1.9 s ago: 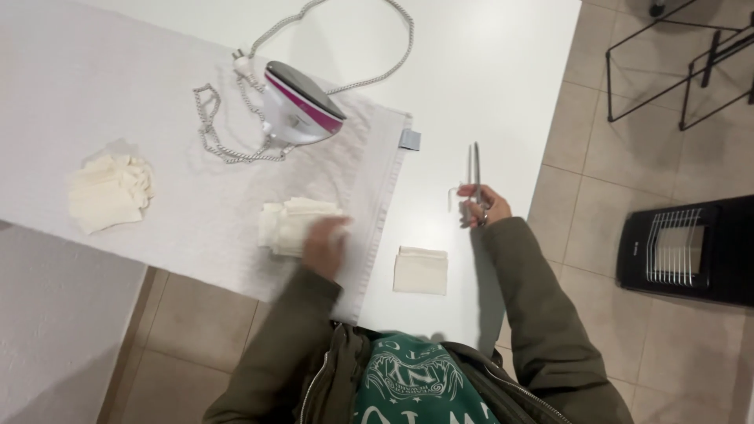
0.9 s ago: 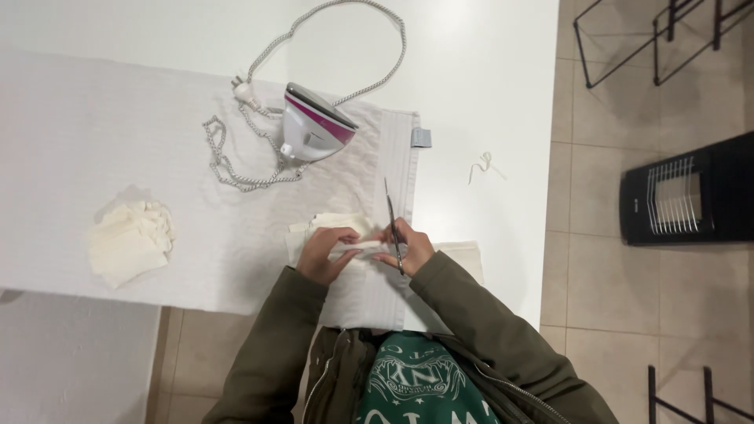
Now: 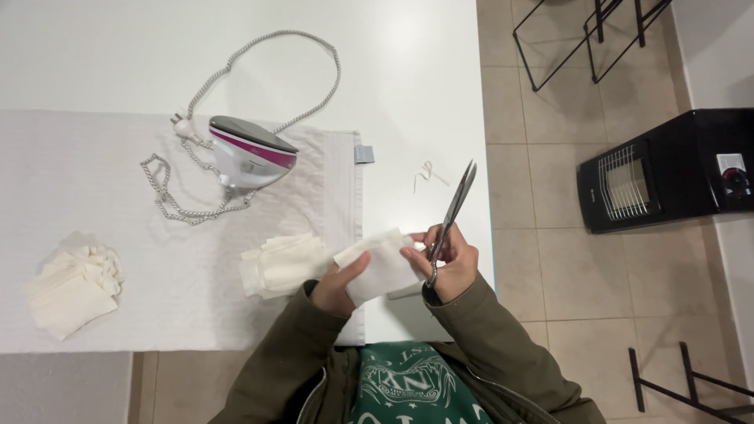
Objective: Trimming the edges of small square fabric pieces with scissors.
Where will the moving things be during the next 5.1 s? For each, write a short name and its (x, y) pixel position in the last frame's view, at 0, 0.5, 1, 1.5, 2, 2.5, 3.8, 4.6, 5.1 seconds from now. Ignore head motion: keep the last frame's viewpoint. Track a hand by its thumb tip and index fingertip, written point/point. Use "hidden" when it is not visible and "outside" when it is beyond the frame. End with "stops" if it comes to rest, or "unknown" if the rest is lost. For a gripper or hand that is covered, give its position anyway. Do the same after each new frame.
metal scissors: (449, 221) (462, 289) (460, 285) (459, 281) (460, 279) (459, 276) (474, 205) (471, 274) (466, 279)
cream fabric square: (377, 265) (401, 242) (405, 237) (408, 239) (411, 239) (416, 244) (422, 235) (409, 229) (416, 233)
left hand: (365, 256)/(387, 246) (384, 235)/(404, 223) (388, 228)/(408, 219) (392, 232)/(412, 222) (396, 230)/(413, 221) (402, 235)/(418, 224) (407, 228)/(416, 216) (399, 233)/(408, 213) (399, 227)/(417, 215)
right hand: (408, 251)/(428, 246) (457, 335)/(448, 302) (458, 329)/(451, 302) (451, 321)/(450, 294) (449, 315)/(457, 301) (449, 317)/(458, 304) (441, 231)/(456, 222) (469, 314)/(461, 290) (459, 321)/(453, 291)

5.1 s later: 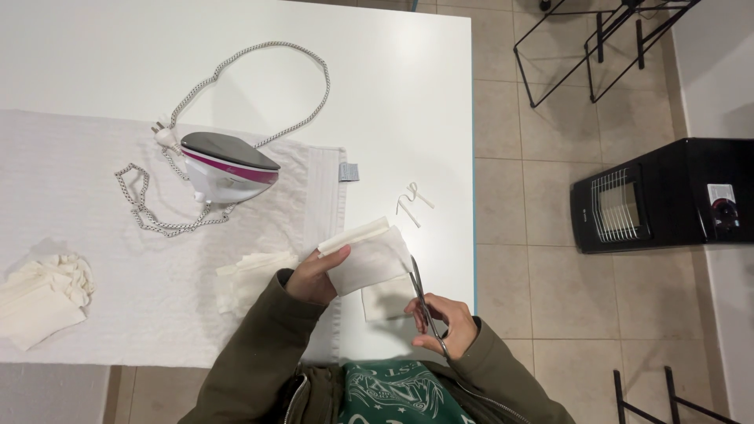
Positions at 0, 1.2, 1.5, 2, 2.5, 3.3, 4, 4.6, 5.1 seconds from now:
metal scissors: (422, 300) (420, 289) (417, 280) (440, 256) (448, 251) (364, 247) (401, 232) (415, 262) (395, 299)
cream fabric square: (366, 254) (388, 265) (387, 256) (377, 262) (337, 299) stops
cream fabric square: (258, 278) (258, 278) (258, 278) (258, 278) (258, 278) (259, 268) (294, 269) (303, 263) (305, 254)
left hand: (347, 249)/(370, 234) (358, 253)/(381, 245) (359, 245)/(378, 240) (363, 261)/(377, 254) (360, 276)/(359, 257) (282, 264)/(275, 260) (300, 275)/(339, 248) (317, 256)/(341, 252) (314, 251)/(337, 240)
right hand: (411, 346)/(410, 312) (406, 329)/(417, 313) (401, 309)/(414, 305) (425, 277)/(430, 278) (435, 272)/(438, 272) (340, 291)/(347, 256) (362, 263)/(383, 259) (397, 296)/(405, 279) (383, 346)/(386, 312)

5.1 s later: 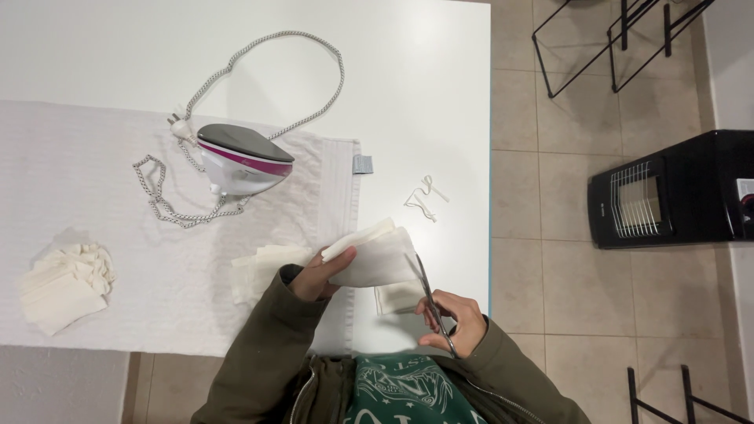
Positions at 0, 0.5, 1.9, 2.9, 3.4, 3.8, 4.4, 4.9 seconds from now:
metal scissors: (430, 300) (428, 297) (429, 284) (442, 233) (410, 277) (427, 303) stops
cream fabric square: (372, 256) (370, 253) (384, 259) (412, 243) (375, 244) (370, 253) stops
left hand: (352, 250)/(373, 239) (353, 250)/(372, 244) (363, 254)/(382, 240) (362, 251)/(359, 230) (367, 246)/(378, 232) (350, 254)/(371, 236) stops
right hand: (420, 346)/(420, 313) (414, 340)/(420, 312) (412, 322)/(425, 309) (416, 250)/(429, 244) (389, 319)/(394, 293) (416, 346)/(416, 317) (416, 336)/(421, 314) (417, 346)/(419, 316)

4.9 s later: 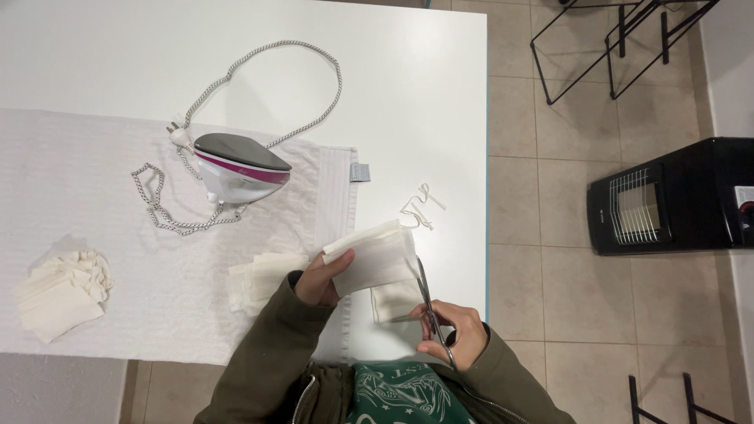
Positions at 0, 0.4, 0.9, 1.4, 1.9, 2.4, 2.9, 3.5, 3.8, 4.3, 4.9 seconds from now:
metal scissors: (428, 304) (426, 300) (428, 298) (429, 296) (428, 283) (435, 257) (446, 252) (401, 258) (366, 250) (413, 224) (421, 296)
cream fabric square: (371, 257) (373, 255) (381, 255) (395, 259) (407, 260) (391, 256) (363, 302) stops
cream fabric square: (272, 277) (272, 277) (272, 277) (272, 277) (272, 277) (272, 277) (272, 277) (250, 274) (215, 288) hidden hidden
left hand: (351, 253)/(373, 240) (353, 253)/(375, 241) (344, 242)/(372, 234) (351, 245)/(381, 234) (363, 246)/(388, 237) (367, 246)/(381, 240) (374, 280)/(378, 262) (283, 259)/(275, 247) (295, 265)/(290, 258) (310, 282)/(352, 247) (321, 248)/(350, 237)
right hand: (414, 349)/(417, 319) (415, 344)/(420, 322) (411, 337)/(422, 321) (413, 336)/(426, 320) (408, 314)/(421, 306) (419, 282)/(426, 282) (434, 274)/(436, 274) (394, 286)/(400, 284) (350, 282)/(356, 258) (372, 263)/(393, 256) (410, 342)/(408, 315)

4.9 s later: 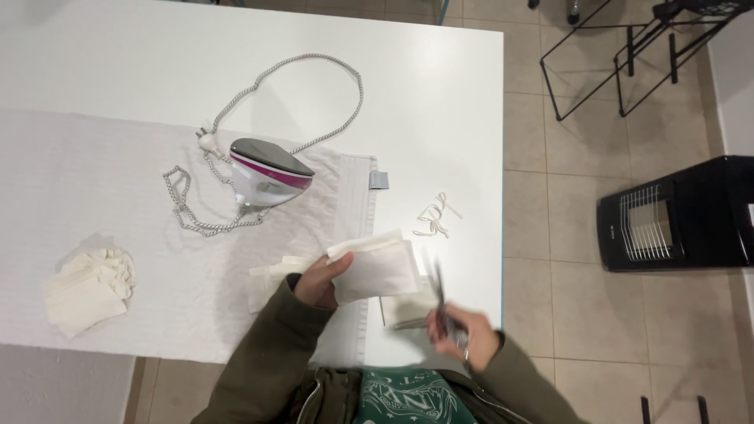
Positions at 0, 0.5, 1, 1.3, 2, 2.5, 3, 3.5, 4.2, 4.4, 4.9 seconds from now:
metal scissors: (443, 306) (427, 308) (426, 305) (427, 307) (433, 305) (435, 302) (439, 299) (442, 292) (424, 241) (385, 279) (435, 326)
cream fabric square: (375, 266) (378, 258) (378, 261) (378, 260) (388, 257) (403, 256) (413, 265) (415, 261) (417, 259) (408, 261) (380, 265)
left hand: (349, 254)/(376, 245) (351, 251)/(376, 241) (346, 252)/(374, 240) (343, 252)/(374, 246) (351, 249)/(381, 245) (360, 248)/(400, 241) (370, 258)/(403, 252) (373, 255)/(404, 250) (379, 267)/(398, 249) (368, 255)/(396, 241) (353, 237)/(386, 222)
right hand: (433, 352)/(429, 325) (412, 352)/(415, 322) (412, 350)/(416, 326) (412, 353)/(416, 327) (418, 343)/(428, 333) (419, 342)/(431, 335) (418, 333)/(429, 322) (421, 320)/(433, 320) (415, 267)/(421, 255) (380, 295)/(381, 271) (425, 366)/(421, 336)

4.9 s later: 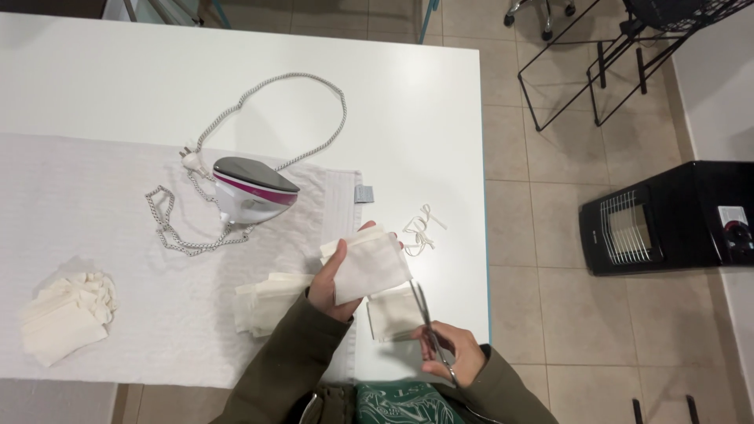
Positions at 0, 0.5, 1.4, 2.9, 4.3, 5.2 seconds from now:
metal scissors: (429, 329) (424, 311) (424, 304) (440, 266) (370, 267) (406, 244)
cream fabric square: (368, 264) (374, 264) (376, 263) (393, 276) (362, 317) (362, 317)
cream fabric square: (276, 300) (276, 300) (276, 300) (276, 300) (237, 290) (106, 350)
left hand: (342, 242)/(375, 226) (350, 238)/(385, 228) (350, 236)/(384, 226) (375, 255)/(393, 258) (291, 283)/(286, 275) (257, 306)/(334, 258)
right hand: (420, 370)/(416, 339) (412, 352)/(415, 327) (410, 340)/(419, 332) (419, 282)/(424, 279) (358, 295)/(366, 279) (368, 278)/(387, 274)

